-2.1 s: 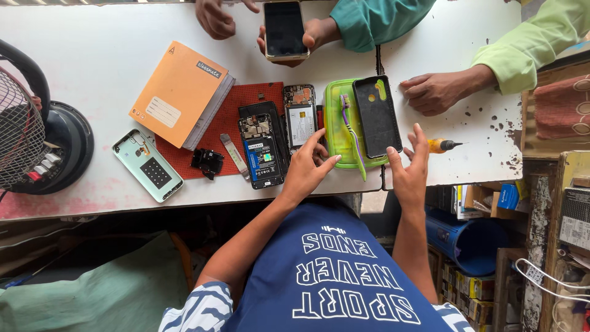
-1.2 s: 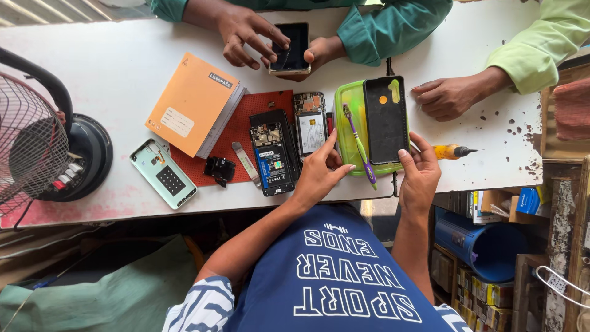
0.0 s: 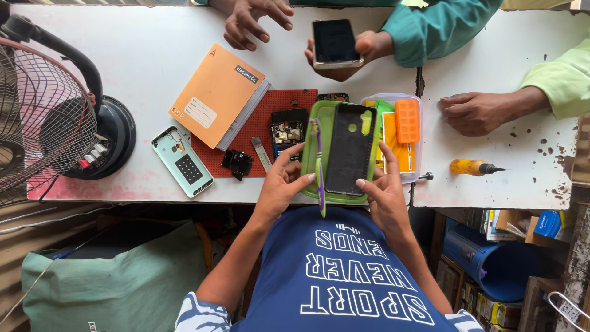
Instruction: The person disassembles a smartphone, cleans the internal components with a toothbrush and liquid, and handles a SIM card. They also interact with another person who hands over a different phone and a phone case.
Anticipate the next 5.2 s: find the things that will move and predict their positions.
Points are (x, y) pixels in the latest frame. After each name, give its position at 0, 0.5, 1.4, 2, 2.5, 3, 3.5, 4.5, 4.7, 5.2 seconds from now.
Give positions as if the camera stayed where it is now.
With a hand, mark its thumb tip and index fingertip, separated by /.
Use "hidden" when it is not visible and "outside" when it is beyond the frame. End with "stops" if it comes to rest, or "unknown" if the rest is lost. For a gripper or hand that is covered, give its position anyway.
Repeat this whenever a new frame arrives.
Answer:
green plastic lid: (338, 152) (364, 155) (360, 156) (358, 157) (355, 157) (352, 159) (347, 162) (394, 262) (394, 248) (393, 221)
purple and green toothbrush: (320, 167) (345, 167) (337, 169) (335, 169) (332, 169) (329, 172) (325, 178) (370, 255) (369, 245) (374, 226)
black phone case: (350, 149) (380, 154) (374, 154) (371, 154) (368, 154) (367, 155) (362, 159) (411, 277) (409, 263) (409, 231)
left hand: (313, 176)/(306, 145) (293, 105)/(285, 103) (292, 110)/(283, 106) (292, 108)/(287, 105) (291, 107)/(286, 101) (309, 145)/(312, 142) (337, 162)/(341, 159) (419, 274)/(414, 274) (419, 266)/(412, 266) (402, 228)/(397, 223)
right hand: (360, 184)/(378, 144) (381, 186)/(405, 149) (379, 185)/(398, 148) (377, 184)/(396, 147) (375, 184)/(394, 147) (375, 186)/(391, 148) (377, 190)/(391, 149) (384, 262)/(383, 249) (402, 278)/(403, 268) outside

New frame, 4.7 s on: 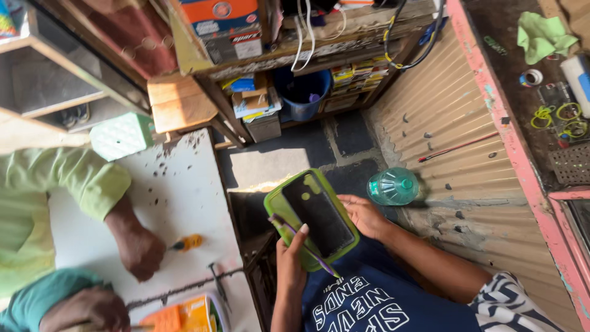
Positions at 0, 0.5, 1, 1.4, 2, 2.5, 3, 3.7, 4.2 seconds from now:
green plastic lid: (311, 219) (278, 227) (291, 223) (259, 232) (203, 318) (140, 292) (128, 291) (144, 292) (144, 292)
purple and green toothbrush: (305, 247) (280, 250) (297, 248) (272, 255) outside (149, 310) (137, 305) (150, 306) (150, 306)
black phone case: (318, 214) (283, 218) (292, 214) (250, 231) (188, 330) (119, 304) (106, 301) (137, 279) (300, 308)
left hand: (304, 229)/(307, 230) (276, 231)/(277, 227) (284, 230)/(288, 226) (247, 257)/(250, 245) outside (133, 324)/(126, 331) (110, 324)/(125, 330) outside (298, 330)/(297, 327)
right hand: (349, 200)/(341, 196) outside (320, 176)/(314, 177) (266, 199)/(260, 211) (220, 320)/(196, 299) (147, 290)/(129, 280) (121, 288)/(115, 278) (146, 263)/(142, 260) (299, 304)/(289, 308)

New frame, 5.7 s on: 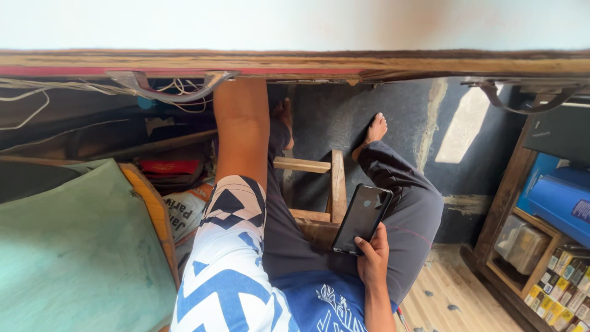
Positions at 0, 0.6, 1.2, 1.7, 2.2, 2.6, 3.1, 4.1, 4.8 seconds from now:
black phone case: (362, 219) (359, 220) (372, 201) (386, 218) (393, 224) (349, 237) (338, 218) (348, 198) (342, 249)
black smartphone: hidden hidden (296, 125) (334, 210) (374, 216) (346, 235) (337, 217) (348, 198) (342, 249)
right hand: (357, 240)/(367, 219) (353, 240)/(364, 221) (365, 226)/(383, 205) (373, 243)/(396, 221) (347, 254)/(390, 220) (336, 264)/(358, 218) (329, 249)/(360, 214) (354, 228)/(359, 212) (350, 238)/(373, 213)

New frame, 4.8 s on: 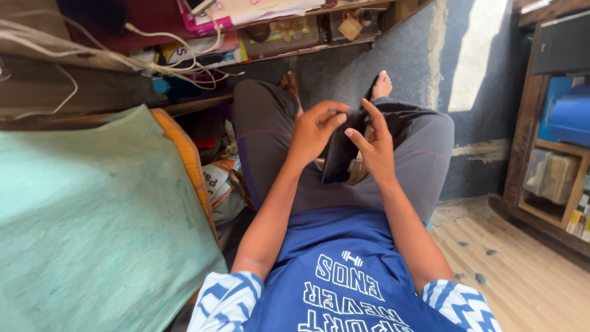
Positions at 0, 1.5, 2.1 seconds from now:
left hand: (341, 120)/(343, 104) (341, 148)/(340, 114) (341, 143)/(342, 115)
right hand: (350, 133)/(367, 102) (354, 138)/(360, 116) (355, 140)/(362, 119)

